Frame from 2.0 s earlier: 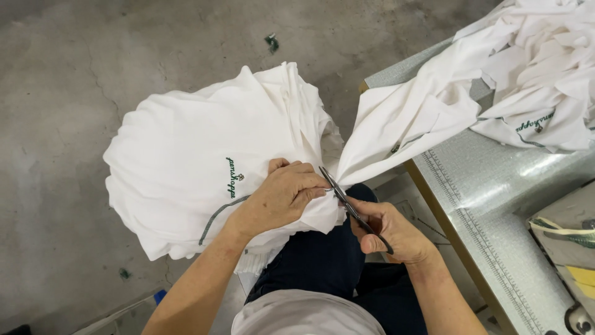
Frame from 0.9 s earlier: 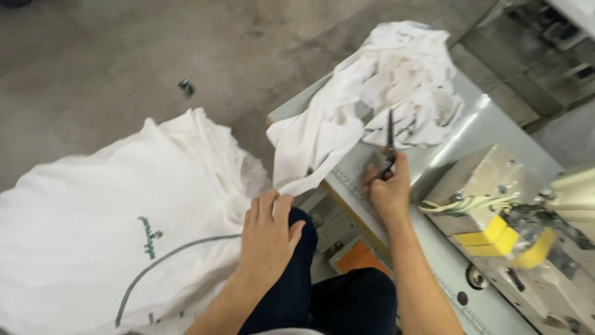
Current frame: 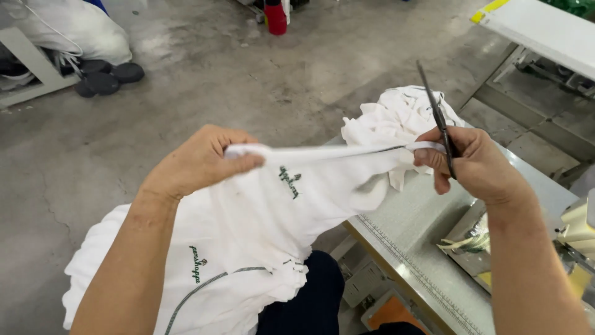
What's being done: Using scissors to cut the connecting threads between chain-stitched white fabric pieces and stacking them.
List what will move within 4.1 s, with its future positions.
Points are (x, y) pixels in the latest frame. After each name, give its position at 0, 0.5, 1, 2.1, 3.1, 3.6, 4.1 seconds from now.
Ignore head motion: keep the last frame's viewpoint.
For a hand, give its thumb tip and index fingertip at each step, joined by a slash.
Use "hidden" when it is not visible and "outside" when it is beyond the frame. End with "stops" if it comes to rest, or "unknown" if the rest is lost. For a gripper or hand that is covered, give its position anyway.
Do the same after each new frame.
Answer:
dark metal scissors: (441, 126) (462, 66) (380, 123) (315, 273) (356, 166) (380, 111) (306, 223)
white fabric piece with green stitching: (302, 191) (308, 167) (140, 146) (186, 243) (216, 223) (216, 223) hidden
white fabric piece with green stitching: hidden hidden hidden (324, 184) (303, 176) (216, 114) (179, 250)
left hand: (262, 161)/(264, 166) (241, 143)/(215, 141) unknown
right hand: (416, 159)/(415, 151) (428, 97)/(436, 96) (345, 150)/(344, 141) (330, 303)/(302, 270) (355, 194)/(351, 157) (344, 118)/(354, 110) (312, 237)/(301, 231)

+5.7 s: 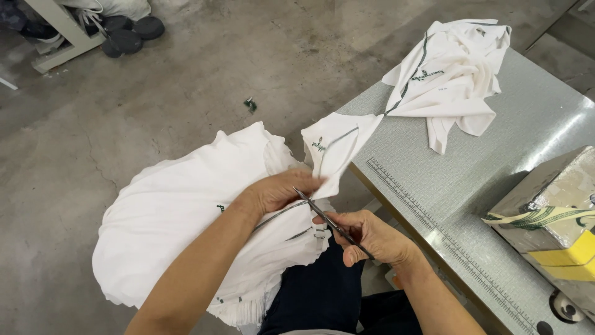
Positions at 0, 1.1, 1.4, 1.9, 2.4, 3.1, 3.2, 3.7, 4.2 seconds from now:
dark metal scissors: (333, 224) (436, 43) (312, 192) (322, 211) (334, 195) (345, 192) (348, 193) (331, 233) (323, 224)
white fabric piece with green stitching: (335, 149) (251, 79) (150, 187) (184, 224) (136, 237) (132, 239) (141, 234) (171, 224) (173, 225)
white fabric piece with green stitching: (437, 88) (405, 97) (354, 134) (352, 143) (352, 143) (342, 145) (344, 145) (341, 147) (346, 147)
right hand: (344, 264)/(319, 218) (391, 30)/(401, 38) (335, 198)/(313, 192) (328, 222)/(318, 217) (328, 212)/(325, 204) (333, 211)/(330, 201) (336, 215)/(334, 199) (351, 266)/(316, 228) (328, 259)/(308, 217)

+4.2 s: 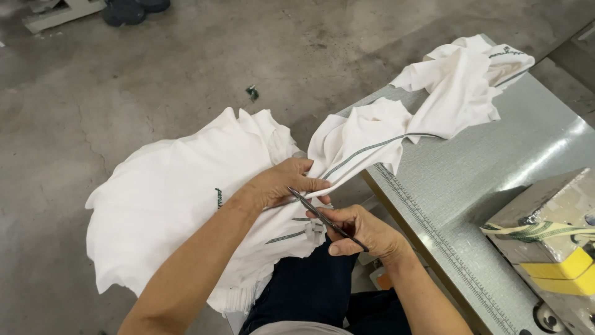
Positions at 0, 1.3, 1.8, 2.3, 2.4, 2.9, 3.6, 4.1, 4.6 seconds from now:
dark metal scissors: (325, 220) (393, 119) (324, 193) (359, 195) (360, 226) (329, 222) (328, 211) (391, 151) (450, 33)
white fabric piece with green stitching: (358, 144) (135, 84) (203, 203) (213, 216) stops
white fabric piece with green stitching: (454, 93) (364, 100) (327, 143) (335, 192) (329, 201) (334, 203) (333, 200) (339, 162) (351, 115)
left hand: (332, 186)/(330, 180) outside (133, 251)/(99, 237) (320, 203)/(325, 200) (320, 206)/(324, 201) (314, 211)/(321, 204) (323, 201)/(328, 209) (353, 107)/(364, 103) (290, 46)/(298, 41)
right hand: (327, 255)/(310, 211) (362, 141)/(360, 125) (332, 217)/(320, 209) (342, 235)/(349, 192) (362, 257)/(342, 219) (346, 252)/(309, 224) (335, 239)/(308, 211) (364, 172)/(373, 165) (415, 50)/(418, 44)

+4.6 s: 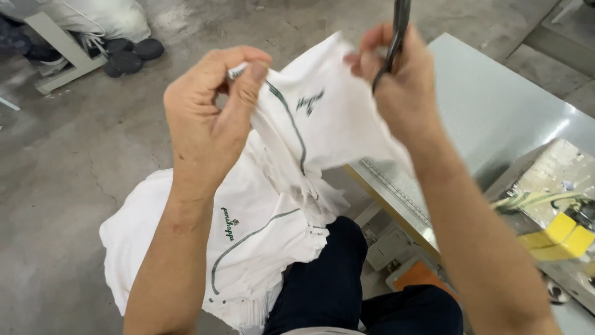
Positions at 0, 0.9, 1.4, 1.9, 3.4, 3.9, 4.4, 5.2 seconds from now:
dark metal scissors: (395, 39) (385, 130) (383, 127) (381, 123) hidden hidden hidden (351, 172)
white fabric piece with green stitching: (325, 116) (276, 146) (362, 137) (206, 162) (258, 160) (256, 142) (150, 178) (186, 219)
white fabric piece with green stitching: hidden (370, 220) (338, 218) hidden hidden hidden hidden (349, 160)
left hand: (260, 67)/(267, 62) (165, 37)/(157, 47) (164, 65)/(170, 68) (125, 72)/(130, 58) (130, 130)/(140, 134) (91, 76)/(104, 83) (43, 280)/(68, 262) (293, 215)/(290, 216)
right hand: (371, 57)/(371, 51) (379, 149)/(375, 147) (513, 44)/(514, 34) (350, 133)/(355, 126) unknown

